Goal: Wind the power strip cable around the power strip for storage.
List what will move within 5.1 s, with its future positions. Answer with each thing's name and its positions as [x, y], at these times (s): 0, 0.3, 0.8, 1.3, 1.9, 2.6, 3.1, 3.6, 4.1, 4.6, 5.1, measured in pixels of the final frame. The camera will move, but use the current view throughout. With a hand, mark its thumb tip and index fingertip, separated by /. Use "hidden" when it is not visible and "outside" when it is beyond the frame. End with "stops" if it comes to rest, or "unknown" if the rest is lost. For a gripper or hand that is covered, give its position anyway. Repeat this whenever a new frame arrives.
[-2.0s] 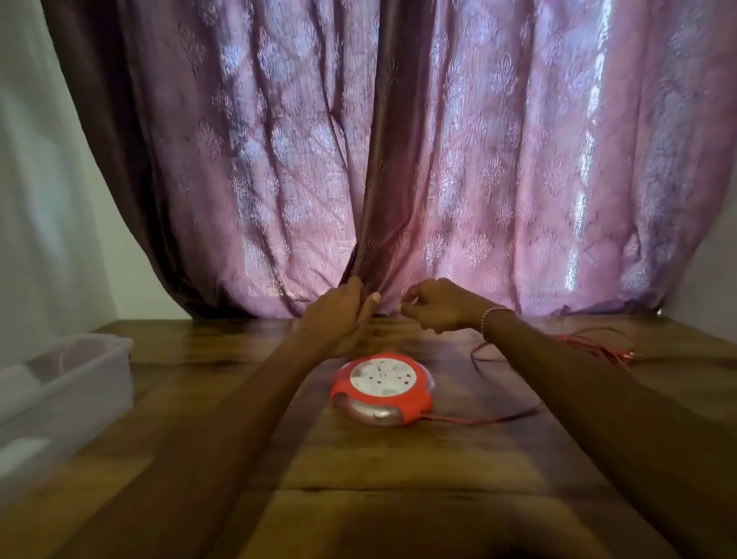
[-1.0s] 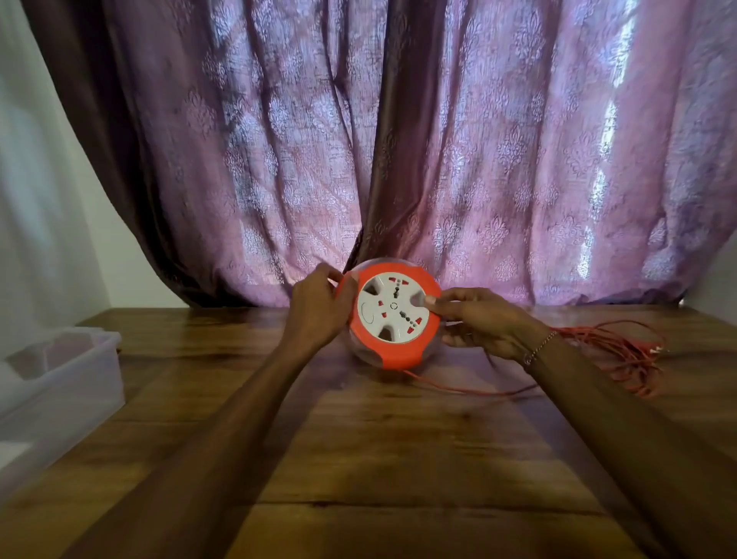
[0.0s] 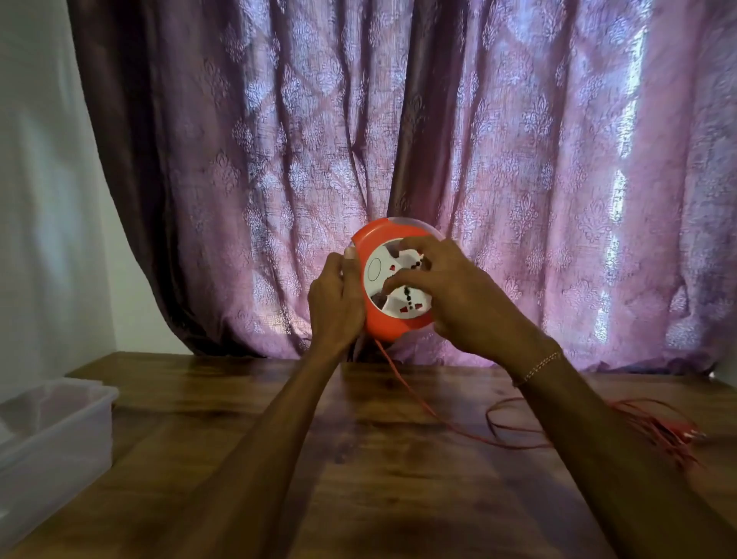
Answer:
round orange and white power strip reel: [398, 278] [405, 282] [414, 282] [411, 277] [413, 277] [416, 280] [414, 269] [414, 276] [410, 279] [410, 275] [411, 284]
red power cable with plug: [639, 422] [639, 422] [495, 433] [495, 431] [488, 439] [490, 428] [496, 426] [497, 429] [491, 432] [475, 410] [464, 455]
left hand: [349, 246]/[354, 280] [359, 248]/[363, 280] [364, 246]/[369, 280] [361, 242]/[371, 271] [362, 241]/[372, 275] [362, 241]/[373, 270] [352, 238]/[371, 259] [361, 237]/[364, 268] [362, 236]/[365, 269] [360, 233]/[366, 266] [367, 239]/[367, 272]
right hand: [431, 312]/[389, 290] [417, 316]/[385, 298] [392, 277]/[424, 250] [419, 301]/[385, 274] [426, 279]/[415, 257] [403, 271]/[423, 240] [421, 268]/[441, 214] [426, 264]/[439, 217] [433, 302]/[389, 282] [413, 275]/[412, 246] [424, 302]/[391, 269]

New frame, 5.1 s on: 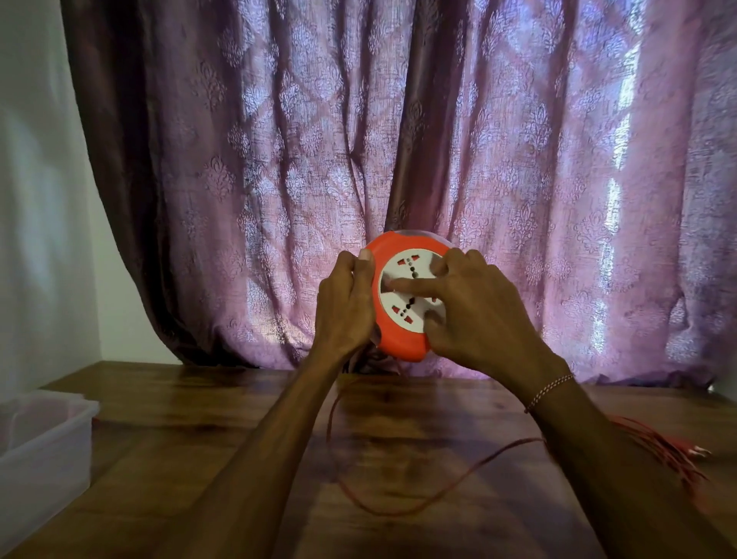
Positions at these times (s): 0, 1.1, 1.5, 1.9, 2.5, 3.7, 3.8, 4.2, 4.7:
red power cable with plug: [466, 475] [488, 503] [494, 508] [495, 503] [507, 500] [516, 417] [511, 418] [500, 410] [529, 440]
right hand: [425, 313]/[390, 278] [397, 294]/[423, 259] [438, 311]/[404, 304] [425, 327]/[389, 294] [434, 292]/[418, 279] [440, 318]/[393, 295] [433, 324]/[388, 295] [410, 320]/[405, 267] [421, 294]/[417, 272]

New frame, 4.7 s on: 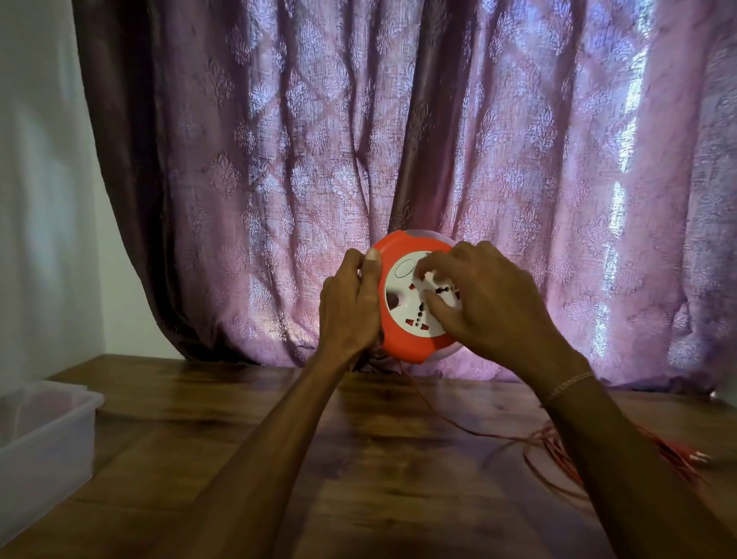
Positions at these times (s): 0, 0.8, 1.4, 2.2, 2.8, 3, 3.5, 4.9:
red power cable with plug: [530, 440] [515, 441] [509, 436] [485, 398] [498, 413] [472, 480] [481, 511] [502, 516]
right hand: [425, 293]/[421, 271] [402, 290]/[433, 268] [435, 318]/[393, 287] [420, 283]/[431, 262] [404, 304]/[414, 256] [398, 291]/[426, 253] [442, 316]/[394, 295] [419, 317]/[402, 265]

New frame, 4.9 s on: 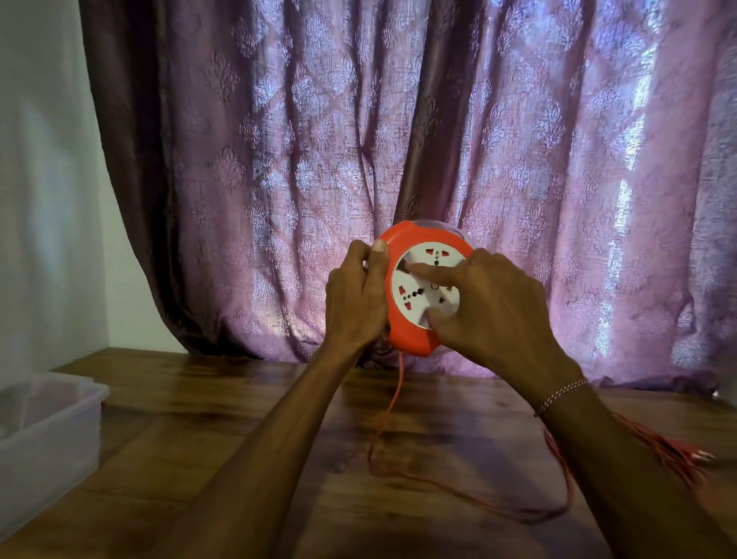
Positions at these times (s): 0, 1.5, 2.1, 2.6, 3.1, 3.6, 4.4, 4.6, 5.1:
red power cable with plug: [507, 512] [529, 476] [530, 476] [502, 416] [501, 414] [591, 376] [533, 454] [516, 471] [512, 485]
right hand: [424, 312]/[408, 261] [412, 284]/[433, 252] [445, 312]/[399, 290] [411, 276]/[446, 265] [439, 308]/[399, 277] [406, 288]/[439, 252] [436, 301]/[400, 279] [413, 303]/[419, 255] [427, 292]/[412, 271]

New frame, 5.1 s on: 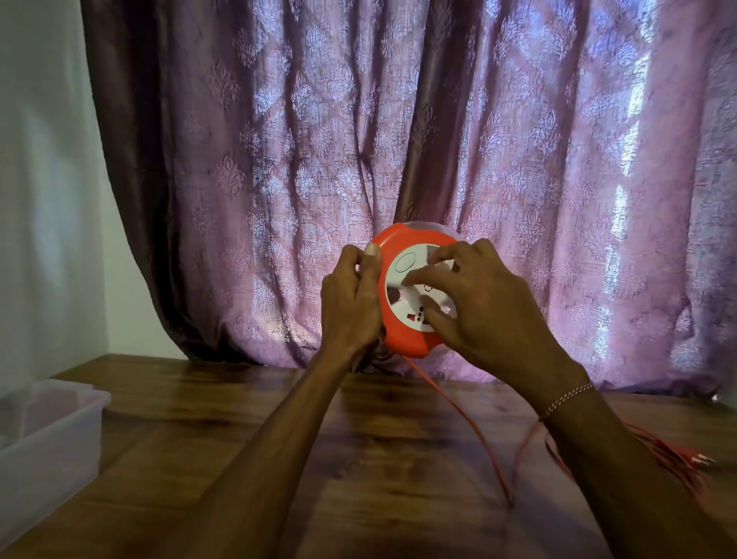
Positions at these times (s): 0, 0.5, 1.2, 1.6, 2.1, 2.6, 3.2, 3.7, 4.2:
red power cable with plug: [511, 490] [506, 470] [507, 423] [500, 408] [513, 429] [514, 429] [516, 463] [521, 466] [523, 482]
right hand: [426, 298]/[411, 278] [429, 319]/[405, 277] [448, 312]/[405, 292] [435, 307]/[397, 278] [416, 282]/[434, 251] [435, 312]/[401, 287] [418, 283]/[439, 254] [445, 305]/[403, 280] [405, 292]/[431, 242]

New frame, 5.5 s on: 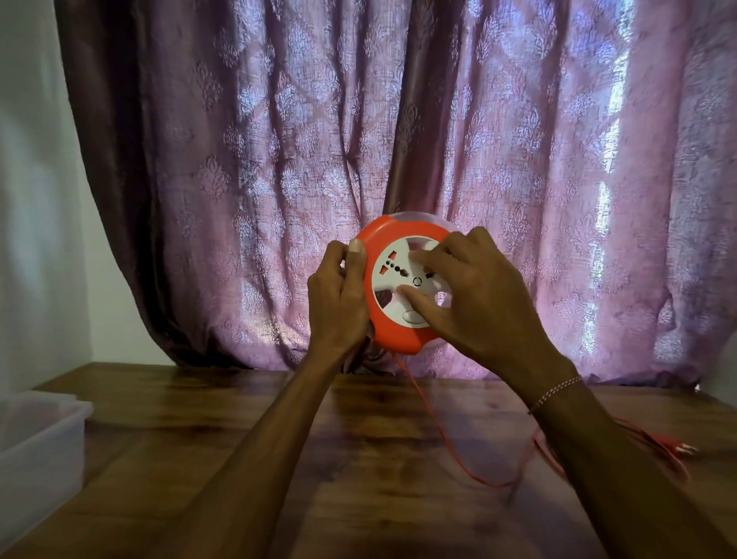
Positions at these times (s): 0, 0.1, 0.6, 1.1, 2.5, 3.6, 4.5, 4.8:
red power cable with plug: [507, 483] [506, 482] [497, 471] [503, 416] [510, 513] [503, 514] [503, 514] [491, 440]
right hand: [407, 287]/[420, 256] [429, 293]/[412, 281] [425, 304]/[388, 279] [404, 279]/[420, 243] [434, 315]/[396, 298] [390, 299]/[404, 246] [420, 306]/[384, 286] [390, 298]/[415, 246]

